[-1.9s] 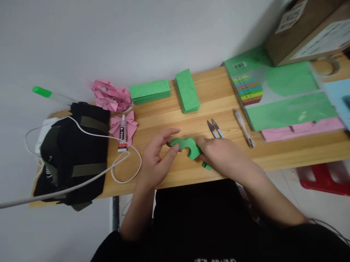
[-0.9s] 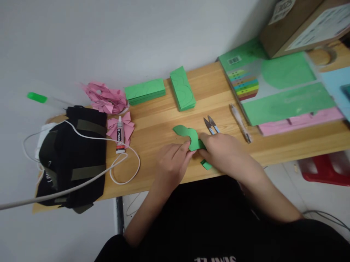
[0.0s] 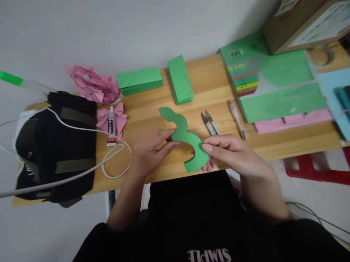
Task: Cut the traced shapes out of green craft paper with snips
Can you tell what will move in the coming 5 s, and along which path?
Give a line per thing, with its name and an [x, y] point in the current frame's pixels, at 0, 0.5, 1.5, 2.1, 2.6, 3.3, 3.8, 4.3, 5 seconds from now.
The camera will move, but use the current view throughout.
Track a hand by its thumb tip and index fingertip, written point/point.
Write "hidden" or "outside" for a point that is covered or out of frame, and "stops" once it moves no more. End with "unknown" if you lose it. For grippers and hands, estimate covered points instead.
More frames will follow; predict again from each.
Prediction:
wavy green paper cutout stack: [185, 136] [184, 130] [180, 150] hidden hidden hidden hidden hidden [214, 132]
left hand: [180, 142]/[184, 131] [182, 137]/[182, 126] [184, 146]/[181, 148] [191, 190]/[214, 195] [188, 187]/[203, 178] [180, 154]/[177, 152] [181, 147]/[168, 154] [187, 145]/[175, 151] [190, 130]/[186, 145]
right hand: [200, 146]/[203, 163] [196, 142]/[202, 158] [201, 145]/[196, 143] [221, 152]/[223, 138] [215, 150]/[212, 146] [215, 152]/[216, 151] [219, 145]/[219, 153] [220, 145]/[218, 154] [222, 143]/[218, 142]

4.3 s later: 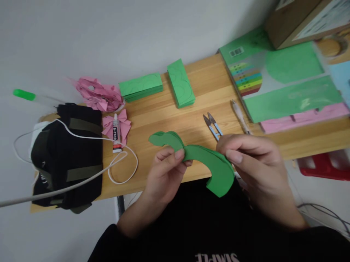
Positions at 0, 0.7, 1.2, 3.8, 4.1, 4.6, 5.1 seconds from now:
wavy green paper cutout stack: [191, 152] [202, 146] [202, 144] [209, 69] stops
folded green paper strip with traced outline: [180, 83] [180, 83] [180, 83] [180, 83] [180, 83] [180, 81] [194, 78]
blue-handled thread snips: [213, 127] [213, 127] [213, 127] [213, 127] [227, 131] [229, 133] [234, 137]
left hand: [189, 152]/[178, 158] [192, 135]/[189, 150] [189, 134]/[184, 147] unknown
right hand: [223, 151]/[222, 161] [225, 149]/[221, 149] [229, 153]/[217, 155] [232, 111]/[236, 103] [230, 117]/[232, 116] [183, 82]/[185, 76] [197, 74]/[195, 72]

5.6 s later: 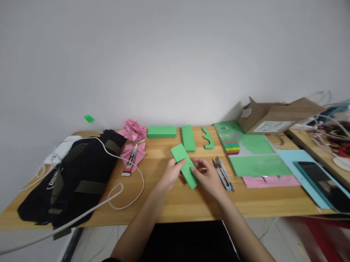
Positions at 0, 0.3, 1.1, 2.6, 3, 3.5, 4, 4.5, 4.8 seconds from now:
folded green paper strip with traced outline: [185, 165] [181, 165] [189, 166] [188, 160] [187, 159] [189, 157] [196, 158] [192, 156] [191, 156]
left hand: [186, 156]/[187, 159] [183, 160]/[182, 166] [174, 157]/[177, 173] [192, 159]/[196, 179] [190, 155]/[192, 169] [181, 151]/[183, 159] [170, 150]/[175, 168] [167, 149]/[171, 166] [166, 148]/[171, 164]
right hand: [191, 165]/[190, 161] [194, 167]/[194, 172] [209, 163]/[206, 167] [198, 157]/[205, 158] [197, 159]/[205, 154] [201, 163]/[209, 154] [207, 166]/[216, 155] [208, 165]/[210, 161] [209, 165]/[211, 163]

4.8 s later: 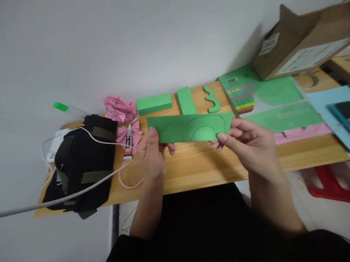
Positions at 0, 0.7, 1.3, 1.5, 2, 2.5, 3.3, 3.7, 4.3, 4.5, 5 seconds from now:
folded green paper strip with traced outline: [189, 128] [186, 129] [185, 117] [173, 115] [156, 94] [122, 49] [130, 61] [133, 65] [138, 60] [136, 57] [134, 59]
blue-handled thread snips: hidden hidden hidden [230, 136] [229, 138] [231, 132] [232, 98] [235, 22] [259, 3] outside hidden
left hand: [152, 125]/[167, 142] [189, 134]/[191, 146] [205, 119]/[206, 142] [193, 116]/[193, 124] [181, 96]/[184, 114] [163, 45]/[169, 79] [155, 56]/[169, 105] unknown
right hand: [216, 135]/[218, 131] [212, 137]/[219, 132] [208, 134]/[215, 129] [234, 122]/[228, 127] [233, 138]/[232, 136] [233, 134]/[231, 132] unknown

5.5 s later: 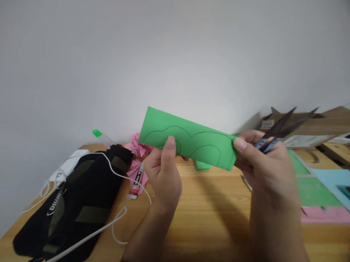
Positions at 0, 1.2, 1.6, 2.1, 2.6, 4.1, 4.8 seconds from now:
folded green paper strip with traced outline: [188, 139] [188, 146] [188, 147] [189, 146] [185, 146] [154, 146] [154, 146]
blue-handled thread snips: [275, 139] [274, 139] [275, 138] [267, 142] [262, 140] [210, 152] [210, 152]
left hand: [171, 134]/[183, 160] [202, 144]/[216, 164] [209, 146]/[222, 170] [209, 146]/[222, 164] [210, 145]/[220, 165] [179, 133]/[179, 142] [184, 132]/[179, 143]
right hand: [232, 139]/[239, 146] [231, 139]/[239, 148] [232, 138]/[240, 149] [219, 147]/[232, 162] [229, 137]/[234, 151] [212, 145]/[203, 169] [213, 144]/[204, 168]

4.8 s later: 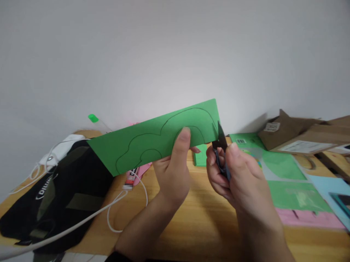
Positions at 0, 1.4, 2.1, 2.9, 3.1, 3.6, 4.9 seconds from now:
folded green paper strip with traced outline: [160, 137] [160, 137] [160, 138] [163, 139] [166, 139] [166, 139] [153, 132]
blue-handled thread snips: [221, 149] [221, 148] [222, 148] [226, 148] [229, 148] [228, 148] [225, 152]
left hand: [197, 123]/[189, 136] [195, 126]/[186, 131] [192, 127]/[188, 132] [196, 126]/[192, 141] [197, 127]/[197, 145] [198, 126]/[197, 145] [181, 119]/[184, 133]
right hand: [226, 140]/[211, 166] [227, 141]/[215, 169] [227, 142]/[216, 170] [230, 142]/[219, 170] [235, 141]/[218, 168] [232, 142]/[219, 169] [237, 130]/[218, 160]

